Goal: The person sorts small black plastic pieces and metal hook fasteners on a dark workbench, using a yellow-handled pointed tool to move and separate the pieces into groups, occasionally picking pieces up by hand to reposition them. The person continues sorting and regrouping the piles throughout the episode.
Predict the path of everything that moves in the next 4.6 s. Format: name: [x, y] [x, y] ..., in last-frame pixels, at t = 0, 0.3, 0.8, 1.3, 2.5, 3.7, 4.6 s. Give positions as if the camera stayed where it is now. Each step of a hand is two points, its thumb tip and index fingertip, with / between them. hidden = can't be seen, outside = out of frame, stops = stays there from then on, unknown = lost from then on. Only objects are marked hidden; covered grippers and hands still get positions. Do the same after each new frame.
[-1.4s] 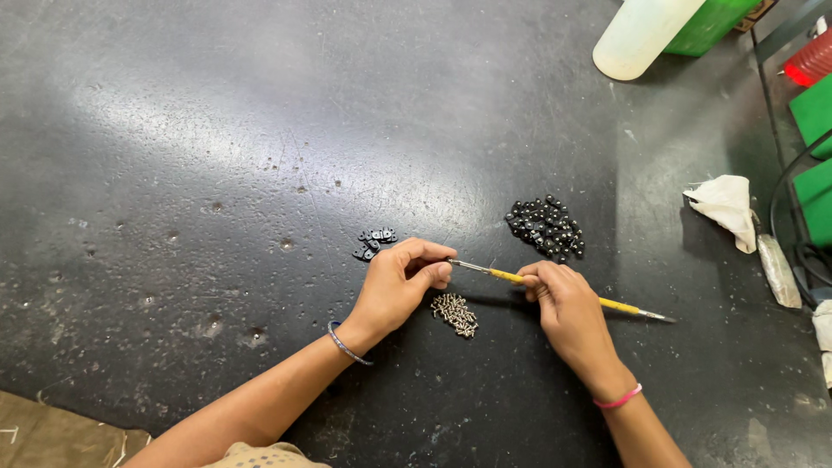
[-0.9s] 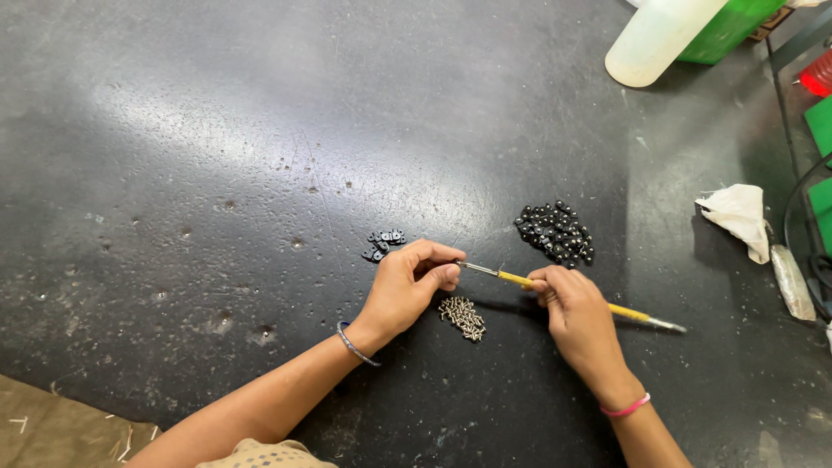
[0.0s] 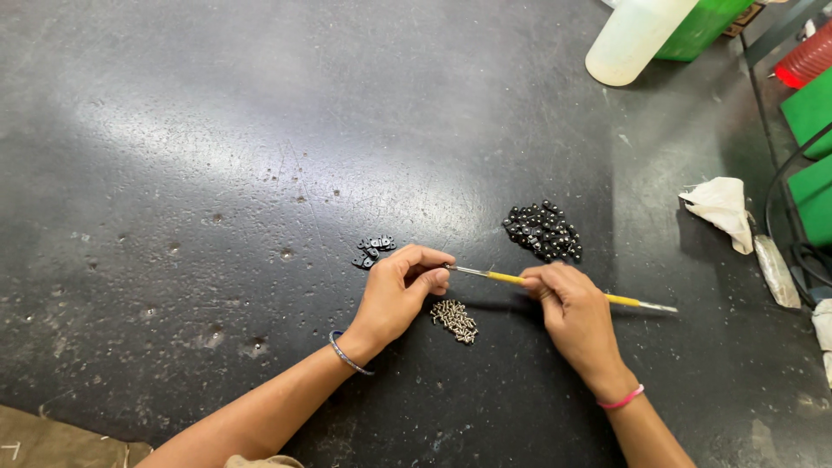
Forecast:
yellow-handled pointed tool: [562, 289] [557, 292] [556, 292] [555, 296] [570, 303] stops
bunch of flat black plastic pieces: [373, 251] [373, 251] [373, 251] [373, 251] [373, 251] [390, 242] [382, 237]
left hand: [443, 270]/[449, 262] [443, 268]/[448, 259] [441, 270]/[446, 260] [440, 272]/[444, 262] [450, 280]/[449, 239] [392, 253]/[396, 234] [365, 206]/[364, 193]
right hand: [528, 285]/[528, 278] [519, 293]/[531, 275] [515, 296]/[530, 278] [512, 295]/[527, 278] [535, 273]/[537, 255] stops

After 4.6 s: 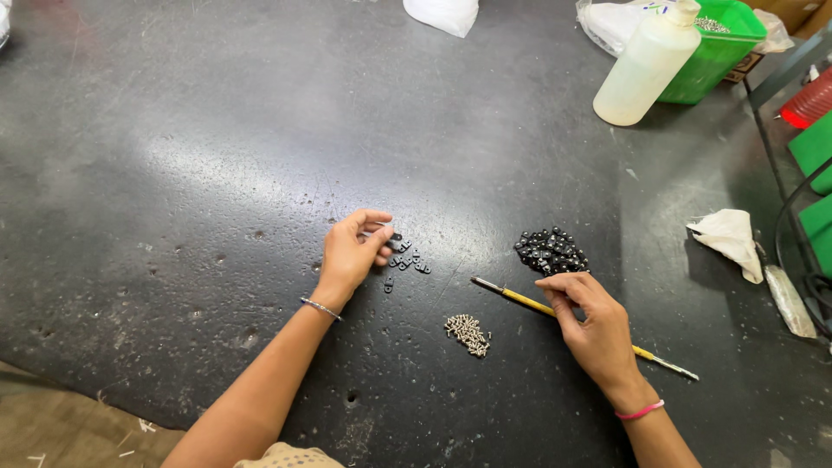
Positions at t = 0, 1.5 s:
bunch of flat black plastic pieces: [402, 257] [428, 263]
pile of round glossy black pieces: [551, 251] [523, 222]
left hand: [387, 229]/[387, 218] [437, 274]/[437, 265]
right hand: [550, 294]/[544, 281] [497, 227]/[527, 190]

